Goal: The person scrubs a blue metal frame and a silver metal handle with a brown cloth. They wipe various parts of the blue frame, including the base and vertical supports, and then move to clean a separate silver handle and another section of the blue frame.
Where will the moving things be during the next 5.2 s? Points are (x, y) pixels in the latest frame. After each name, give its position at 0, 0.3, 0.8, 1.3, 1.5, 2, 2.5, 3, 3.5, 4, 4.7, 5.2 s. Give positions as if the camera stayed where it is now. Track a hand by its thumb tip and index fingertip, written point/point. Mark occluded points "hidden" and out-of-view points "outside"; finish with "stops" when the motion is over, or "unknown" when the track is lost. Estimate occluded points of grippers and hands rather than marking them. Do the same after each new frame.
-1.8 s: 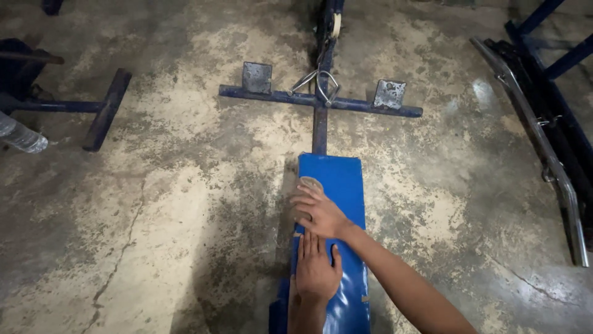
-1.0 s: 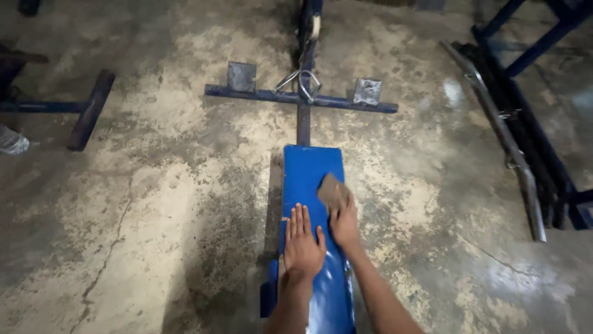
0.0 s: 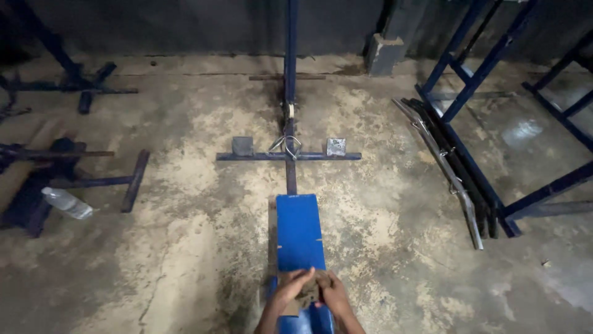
brown cloth: (312, 288) (326, 282) (330, 214) (287, 139) (287, 120) (290, 127) (300, 143) (300, 141) (305, 134) (291, 137) (290, 129) (294, 138)
silver double-grip cable handle: (285, 145) (285, 145) (285, 145) (285, 145) (285, 145) (285, 145) (285, 145) (277, 146) (277, 146) (277, 139) stops
left hand: (312, 270)/(315, 276) (333, 269)/(335, 268) (322, 208)/(308, 211) (279, 141)/(276, 132) (277, 120)/(280, 119) (284, 132)/(282, 129) (292, 168)/(289, 172) (278, 146)/(281, 153) (284, 137)/(286, 142) (288, 131)/(290, 132) (289, 126)/(292, 128) (286, 126)/(288, 129)
right hand: (319, 276)/(314, 275) (342, 269)/(334, 274) (339, 209)/(334, 201) (296, 143)/(293, 136) (295, 125)/(292, 117) (293, 121)/(293, 122) (302, 144)/(303, 141) (303, 137)/(306, 137) (306, 129)/(309, 127) (296, 138)/(295, 132) (284, 134)/(289, 120) (286, 144)/(292, 135)

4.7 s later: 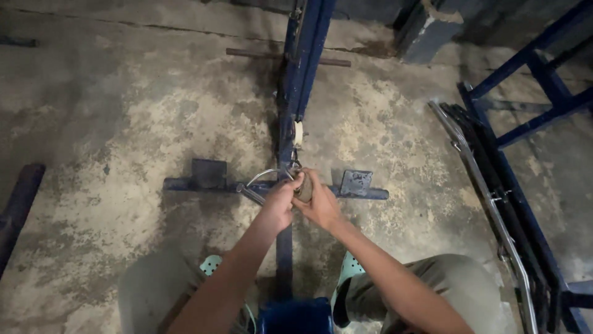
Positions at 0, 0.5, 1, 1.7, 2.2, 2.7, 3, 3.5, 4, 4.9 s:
brown cloth: (304, 188) (307, 200) (305, 204) (306, 202) (303, 194) (314, 218) (304, 186) (302, 196) (300, 197) (303, 207)
silver double-grip cable handle: (271, 187) (271, 186) (275, 189) (272, 189) (274, 181) (271, 185) (272, 169) (280, 183) (275, 184) (272, 185)
left hand: (301, 175)/(305, 178) (295, 174)/(297, 177) (296, 190)/(296, 187) (295, 185)/(296, 185) (297, 182)/(299, 179) (291, 182)/(293, 188) (302, 201)/(291, 186) (311, 222)/(300, 206) (308, 221)/(299, 203) (291, 181)/(290, 183)
right hand: (290, 198)/(303, 169) (291, 214)/(303, 189) (291, 219)/(302, 195) (291, 216)/(305, 194) (287, 207)/(297, 189) (308, 206)/(311, 193) (316, 170)/(299, 187) (306, 170)/(288, 186) (302, 171)/(289, 184) (302, 193)/(302, 204)

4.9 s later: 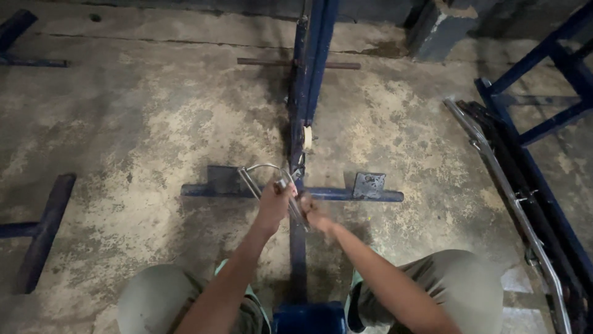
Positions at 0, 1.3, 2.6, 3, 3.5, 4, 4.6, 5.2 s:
brown cloth: (307, 210) (314, 223) (310, 182) (309, 187) (327, 171) (338, 183) (297, 170) (308, 160)
silver double-grip cable handle: (273, 188) (265, 186) (268, 180) (276, 179) (293, 174) (307, 179) (310, 173) (314, 188)
left hand: (292, 184)/(291, 186) (289, 175)/(294, 179) (263, 163)/(295, 171) (283, 167)/(298, 174) (268, 172)/(266, 175) (288, 178)/(284, 168) (282, 157)/(296, 162) (289, 166)/(302, 174)
right hand: (305, 196)/(306, 207) (306, 211)/(303, 220) (305, 191)/(310, 171) (296, 199)/(305, 176) (318, 178)/(317, 168) (327, 185)/(333, 180) (296, 182)/(298, 173) (306, 171)/(314, 162)

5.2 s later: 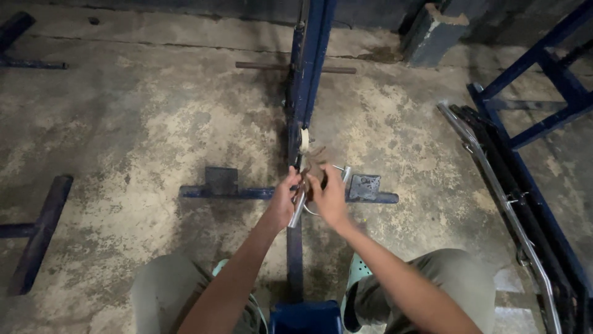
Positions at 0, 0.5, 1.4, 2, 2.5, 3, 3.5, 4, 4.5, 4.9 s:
brown cloth: (313, 165) (302, 202) (316, 194) (328, 186) (321, 184) (310, 188) (302, 206) (299, 191) (306, 192) (300, 191)
silver double-grip cable handle: (318, 192) (321, 190) (310, 197) (320, 191) (319, 171) (298, 202) (290, 203) (266, 196) (281, 198) (288, 208)
left hand: (293, 170)/(306, 177) (299, 172)/(308, 177) (300, 172)/(314, 175) (299, 187)/(297, 192) (301, 174)/(307, 188) (298, 186)/(295, 192) (295, 190)/(281, 183) (290, 208)/(286, 205) (308, 220)/(301, 216) (309, 217)/(301, 212)
right hand: (311, 176)/(320, 167) (296, 211)/(303, 201) (308, 188)/(322, 186) (330, 168)/(330, 168) (314, 183)/(327, 173) (305, 189)/(309, 179) (303, 195)/(297, 204) (299, 187)/(299, 189) (304, 188)/(305, 192) (298, 194)/(298, 187)

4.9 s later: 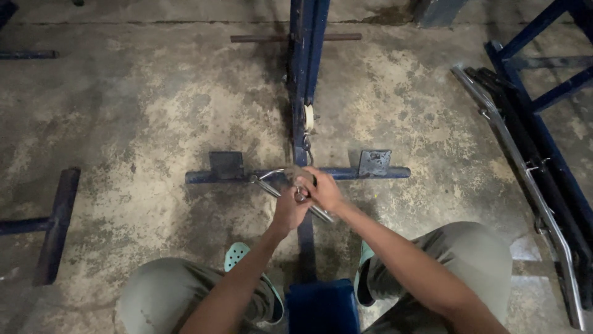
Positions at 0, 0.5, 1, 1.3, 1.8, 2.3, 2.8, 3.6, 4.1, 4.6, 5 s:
brown cloth: (301, 176) (315, 184) (321, 187) (337, 201) (311, 181) (303, 151) (304, 174) (309, 159) (313, 164) (317, 171) (324, 172)
silver double-grip cable handle: (291, 194) (299, 195) (302, 196) (301, 197) (292, 186) (281, 181) (287, 188) (284, 191) (280, 187) (277, 183) (285, 188)
left hand: (313, 202)/(304, 197) (308, 194)/(298, 190) (303, 194)/(300, 193) (287, 179)/(290, 180) (294, 199)/(295, 194) (308, 199)/(302, 190) (298, 197)/(299, 191) (290, 180)/(290, 191) (283, 174)/(286, 182) (286, 167)/(290, 177) (292, 168)/(294, 182)
right hand: (299, 180)/(299, 172) (314, 190)/(316, 186) (317, 184)/(321, 182) (319, 199)/(319, 205) (311, 166)/(302, 174) (301, 156)/(303, 157) (313, 185)/(306, 174) (310, 163)/(298, 156) (305, 164)/(302, 154) (316, 169)/(309, 161) (318, 170)/(314, 160)

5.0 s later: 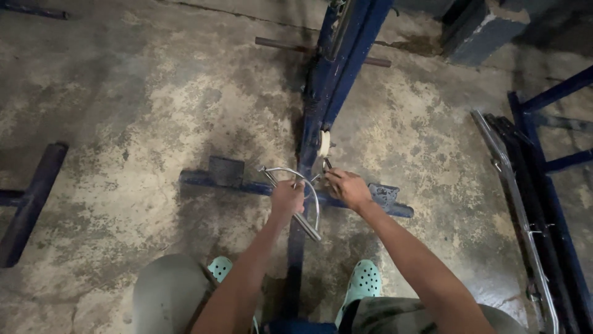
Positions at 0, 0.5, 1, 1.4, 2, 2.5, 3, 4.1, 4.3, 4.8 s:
brown cloth: (335, 190) (345, 191) (341, 186) (338, 187) (334, 189) (329, 187) stops
silver double-grip cable handle: (293, 199) (299, 198) (299, 194) (295, 175) (295, 176) (290, 179) (294, 171) (283, 176) (289, 185) (295, 195)
left hand: (304, 180)/(304, 195) (306, 185)/(303, 191) (311, 180)/(308, 189) (294, 165)/(286, 167) (297, 162)/(294, 159) (297, 161)/(290, 162) (303, 162)/(296, 164) (289, 166)/(285, 170) (287, 166)/(281, 171) (290, 169)/(275, 169)
right hand: (329, 186)/(327, 176) (342, 189)/(333, 178) (343, 185)/(333, 174) (337, 178)/(330, 170) (332, 179)/(327, 174) (329, 181)/(325, 178) (319, 186)/(323, 179) (320, 176)/(314, 166) (328, 178)/(318, 168) (333, 177)/(327, 167)

